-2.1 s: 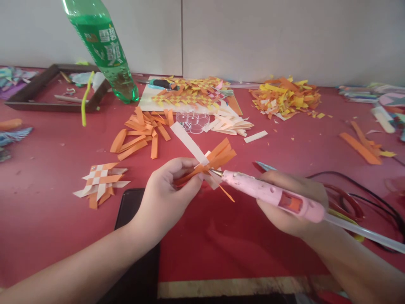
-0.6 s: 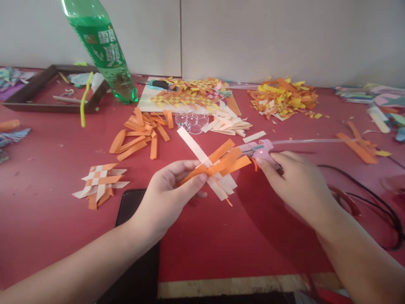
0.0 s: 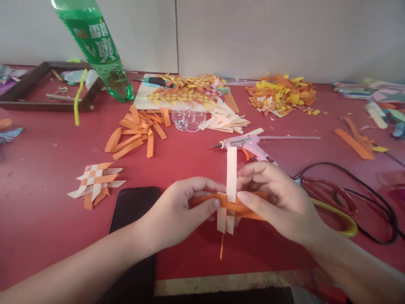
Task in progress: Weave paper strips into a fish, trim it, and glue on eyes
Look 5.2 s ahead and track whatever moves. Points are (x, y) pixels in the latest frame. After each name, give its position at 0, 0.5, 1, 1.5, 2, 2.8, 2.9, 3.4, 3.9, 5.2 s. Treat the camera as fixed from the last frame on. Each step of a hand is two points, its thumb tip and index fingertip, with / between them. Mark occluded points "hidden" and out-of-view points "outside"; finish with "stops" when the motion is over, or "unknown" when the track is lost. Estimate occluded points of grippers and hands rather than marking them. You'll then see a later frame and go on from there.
orange and cream woven paper strips: (229, 203) (228, 193) (228, 194) (228, 190) (229, 192) (228, 190) (228, 190) (228, 196) (229, 213) (228, 211)
left hand: (225, 199)/(229, 195) (217, 187)/(215, 188) (222, 189)/(218, 197) (221, 187)/(214, 192) (225, 194)/(215, 193) (227, 197)/(217, 193) (228, 199)/(220, 192) (228, 208)/(222, 198) (223, 215)/(231, 217) (227, 213)/(233, 212)
right hand: (240, 191)/(240, 178) (238, 190)/(243, 185) (239, 191)/(244, 183) (230, 202)/(237, 160) (228, 199)/(236, 162) (230, 198)/(241, 159) (229, 197)/(240, 158) (241, 194)/(240, 164) (239, 203)/(230, 205) (248, 221)/(233, 219)

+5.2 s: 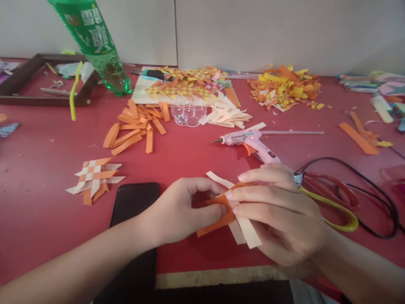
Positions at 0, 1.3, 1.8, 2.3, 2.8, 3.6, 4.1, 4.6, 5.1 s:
orange and cream woven paper strips: (229, 206) (229, 174) (229, 175) (227, 175) (226, 177) (230, 186) (233, 188) (256, 166) (252, 175)
left hand: (228, 209)/(234, 207) (219, 179)/(217, 179) (218, 176)/(217, 178) (216, 176)/(214, 179) (220, 180)/(217, 183) (227, 189)/(222, 199) (232, 197)/(225, 207) (207, 166)/(211, 167) (219, 180)/(214, 185)
right hand: (249, 216)/(234, 214) (244, 184)/(263, 179) (244, 182)/(265, 173) (244, 183)/(263, 173) (242, 183)/(258, 173) (236, 189)/(248, 176) (233, 195)/(245, 172) (257, 168)/(261, 146) (251, 176)/(257, 153)

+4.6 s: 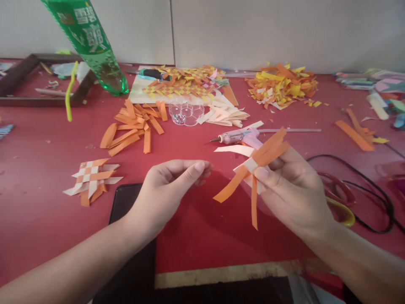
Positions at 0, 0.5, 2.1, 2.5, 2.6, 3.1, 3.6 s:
orange and cream woven paper strips: (253, 165) (249, 173) (211, 167) (204, 163) (201, 161) stops
pink hot glue gun: (248, 136) (248, 136) (249, 137) (273, 116) (284, 112) (284, 184) (269, 184)
left hand: (205, 165)/(208, 166) (217, 178)/(212, 184) (207, 166)/(202, 169) (201, 163)/(197, 163) (199, 160)/(194, 158) (198, 161)/(195, 150) (197, 158)/(196, 154)
right hand: (254, 166)/(258, 144) (249, 174)/(254, 151) (256, 151)/(259, 143) (273, 136)/(275, 133) (273, 137)/(285, 129) (249, 186)/(242, 180) (238, 190)/(234, 173)

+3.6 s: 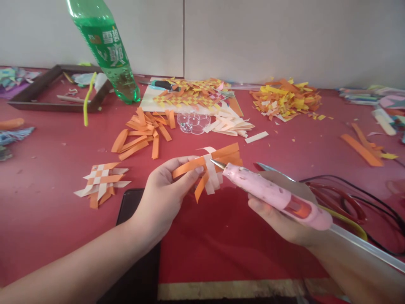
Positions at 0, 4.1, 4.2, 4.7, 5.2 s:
orange and cream woven paper strips: (209, 167) (205, 162) (208, 164) (231, 190) (232, 189)
pink hot glue gun: (276, 195) hidden (255, 156) stops
left hand: (205, 166)/(203, 162) (203, 168)/(196, 161) (205, 170)/(199, 163) (229, 200)/(222, 186) (235, 200)/(222, 187)

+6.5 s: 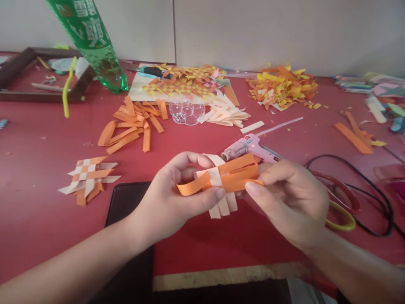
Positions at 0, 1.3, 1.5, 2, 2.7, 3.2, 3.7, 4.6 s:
orange and cream woven paper strips: (223, 180) (229, 186) (231, 190) (230, 188) (228, 194) (228, 197) (227, 197) (224, 189)
left hand: (227, 188)/(209, 171) (227, 189)/(222, 190) (228, 193)/(225, 197) (227, 189)/(222, 194) (229, 187)/(227, 199) (228, 190)/(222, 206) (231, 192)/(226, 209) (221, 189)/(227, 210)
right hand: (247, 183)/(260, 192) (227, 203)/(241, 187) (243, 198)/(240, 196) (251, 180)/(261, 184) (243, 186)/(260, 187) (244, 183)/(254, 178) (243, 180)/(255, 176) (243, 178)/(241, 176)

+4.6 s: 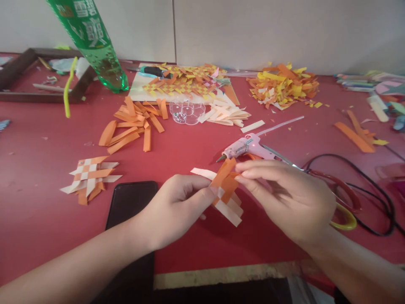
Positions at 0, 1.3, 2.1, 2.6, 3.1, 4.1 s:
orange and cream woven paper strips: (224, 188) (228, 183) (230, 190) (230, 191) (228, 189) (188, 142)
left hand: (221, 188)/(228, 209) (228, 184)/(234, 200) (233, 208)/(224, 198) (234, 193)/(230, 205) (232, 195)/(232, 206) (182, 146)/(181, 152)
right hand: (244, 178)/(241, 176) (251, 195)/(258, 168) (233, 189)/(237, 174) (239, 181)/(246, 164) (232, 188)/(238, 159) (255, 153)/(254, 150)

